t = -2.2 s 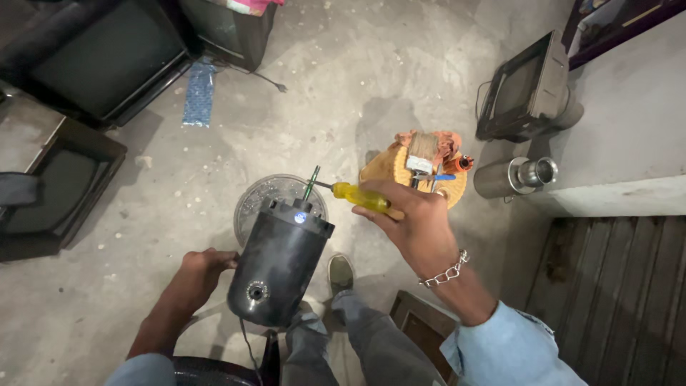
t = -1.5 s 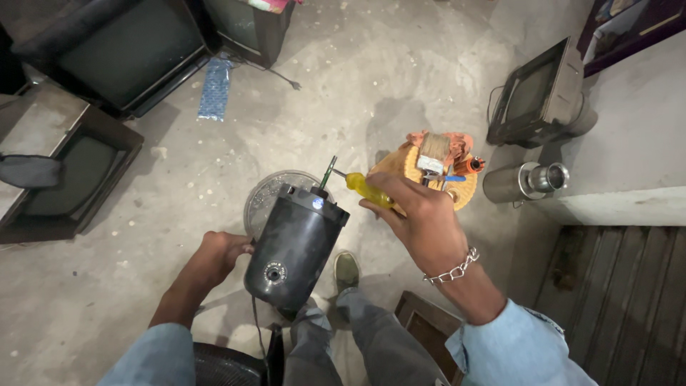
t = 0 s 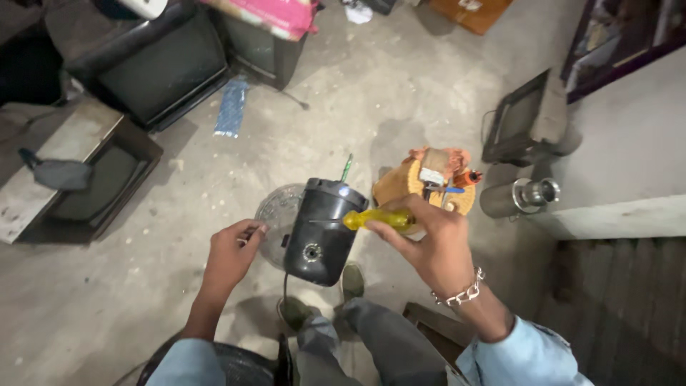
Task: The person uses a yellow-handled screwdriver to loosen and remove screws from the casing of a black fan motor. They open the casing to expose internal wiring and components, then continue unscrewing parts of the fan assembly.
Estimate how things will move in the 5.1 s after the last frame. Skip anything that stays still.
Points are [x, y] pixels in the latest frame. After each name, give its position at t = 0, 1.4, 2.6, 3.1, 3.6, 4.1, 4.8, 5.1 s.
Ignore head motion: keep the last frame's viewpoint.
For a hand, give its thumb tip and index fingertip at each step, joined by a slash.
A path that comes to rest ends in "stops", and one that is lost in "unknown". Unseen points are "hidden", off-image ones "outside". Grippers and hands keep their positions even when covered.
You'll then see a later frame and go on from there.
yellow-handled screwdriver: [367, 220] outside outside outside hidden hidden hidden hidden
black power cord with plug: [285, 292] outside outside outside outside outside outside outside
left hand: [266, 225]/[266, 223] outside outside outside outside outside outside outside
right hand: [377, 227]/[392, 210] outside outside outside unknown

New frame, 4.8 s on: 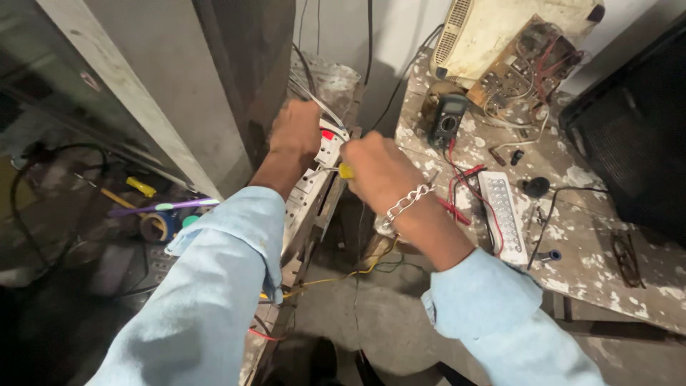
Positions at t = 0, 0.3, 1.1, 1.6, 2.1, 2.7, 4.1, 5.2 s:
yellow-handled screwdriver: [345, 170] [343, 159] [343, 159] [316, 156] [310, 142] [308, 136] [302, 141] [338, 175]
black power cord with plug: [360, 236] [355, 226] [355, 219] [351, 226] [352, 217] [348, 212] [349, 216] [367, 262]
left hand: [306, 129]/[313, 119] [300, 125]/[306, 120] [303, 124]/[309, 114] [304, 132]/[302, 117] [308, 122]/[306, 118] [303, 125]/[307, 123] [312, 118]/[306, 110] [337, 100]/[342, 91]
right hand: [352, 179]/[350, 160] [354, 170]/[353, 147] [352, 173]/[349, 146] [328, 168]/[321, 147] [322, 142]/[317, 129] [319, 133]/[312, 122] [302, 124]/[302, 123] [349, 192]/[347, 166]

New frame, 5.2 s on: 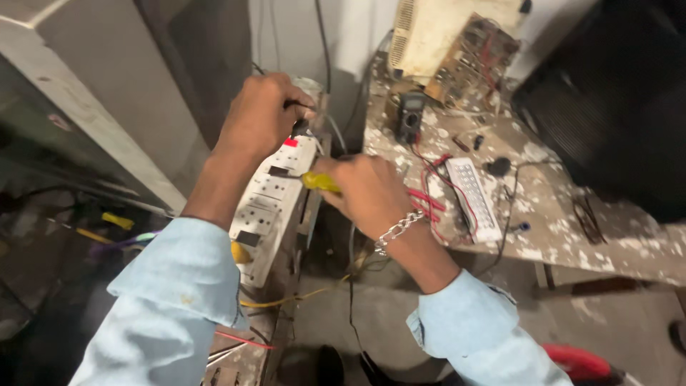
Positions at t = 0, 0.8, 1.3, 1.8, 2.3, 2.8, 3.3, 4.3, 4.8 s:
yellow-handled screwdriver: [312, 180] outside outside outside outside outside outside outside outside
black power cord with plug: [352, 257] outside outside outside outside outside outside outside outside
left hand: [301, 111]/[305, 102] outside/[547, 376] outside outside outside outside outside outside outside
right hand: [325, 195]/[319, 171] outside outside outside outside outside outside outside outside

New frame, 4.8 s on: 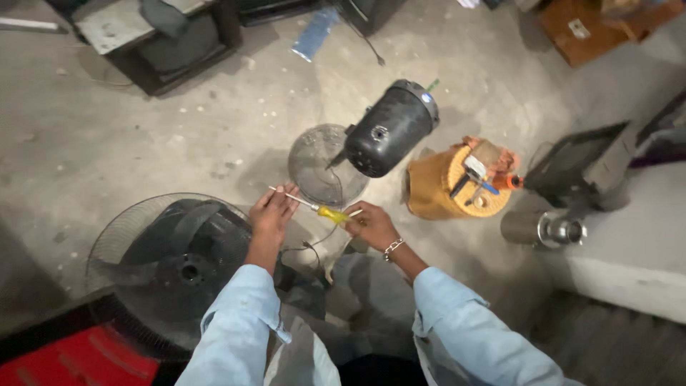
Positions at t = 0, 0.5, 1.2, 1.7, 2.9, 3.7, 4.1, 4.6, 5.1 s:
yellow-handled screwdriver: [324, 211] [302, 162] [397, 129] [431, 152] outside outside outside [384, 41] [363, 31]
black fan motor on its stand: [391, 129] [391, 129] [391, 129] [391, 129] [379, 130] [366, 135] [364, 138] [363, 134] [360, 129]
left hand: [284, 171]/[285, 169] [267, 152]/[268, 144] [359, 118]/[359, 112] [362, 124]/[372, 122] [393, 96]/[372, 108] [376, 115]/[380, 156] [373, 110]/[378, 160] [374, 111]/[376, 155] [375, 101]/[365, 144]
right hand: [335, 221]/[337, 209] [332, 148]/[319, 180] [443, 133]/[421, 160] [459, 155]/[437, 145] outside outside outside outside/[376, 22] outside/[346, 8]

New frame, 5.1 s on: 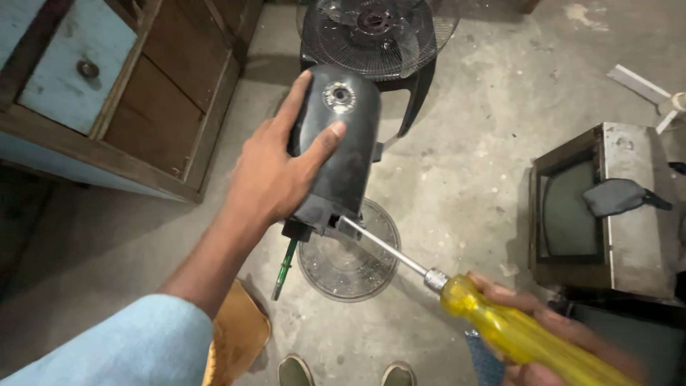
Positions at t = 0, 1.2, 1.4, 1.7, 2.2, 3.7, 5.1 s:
yellow-handled screwdriver: [459, 296] [366, 295] [376, 315] [389, 344] [398, 333] [386, 293] [412, 308]
black fan motor on its stand: [336, 150] [341, 148] [339, 144] [340, 142] [341, 140] [334, 132] [331, 142]
left hand: [342, 131]/[303, 70] [359, 153]/[315, 69] [356, 152]/[315, 68] [356, 150]/[315, 69] [356, 145]/[316, 66] [354, 161]/[304, 55] [355, 161]/[281, 83]
right hand: [557, 325]/[511, 294] [391, 339]/[393, 305] [401, 352]/[394, 315] [408, 348]/[399, 329] [417, 348]/[408, 329] [363, 361]/[396, 334] [424, 353]/[431, 311]

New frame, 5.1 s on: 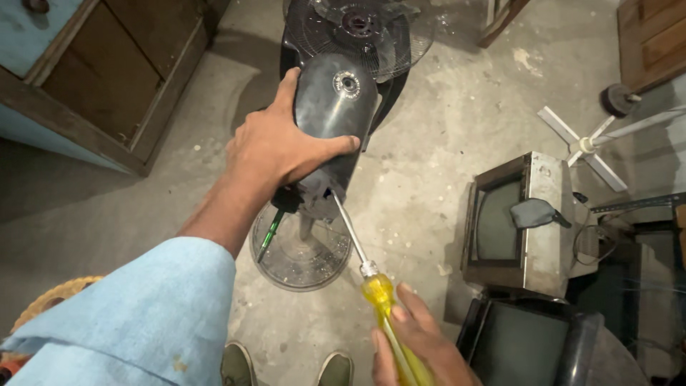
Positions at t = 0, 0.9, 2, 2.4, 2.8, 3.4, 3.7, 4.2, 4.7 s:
yellow-handled screwdriver: [376, 287] [375, 265] [386, 322] [422, 274] [433, 203] [428, 153] [440, 195] [409, 182] [401, 175]
black fan motor on its stand: [330, 129] [317, 122] [328, 139] [323, 142] [320, 138] [332, 146] [337, 166] [342, 170] [345, 169]
left hand: [352, 148]/[288, 66] [336, 143]/[279, 63] [325, 132]/[278, 110] [323, 202]/[269, 121] [318, 166]/[252, 126] [319, 178]/[259, 121] [324, 198]/[244, 141] [316, 195]/[254, 130] [317, 191]/[265, 126]
right hand: [384, 326]/[392, 291] [370, 299]/[377, 260] [381, 365]/[399, 326] [425, 308]/[426, 271] [457, 221]/[446, 187] [456, 151]/[442, 144] [465, 193]/[441, 186] [420, 195]/[408, 176] [421, 185]/[407, 163]

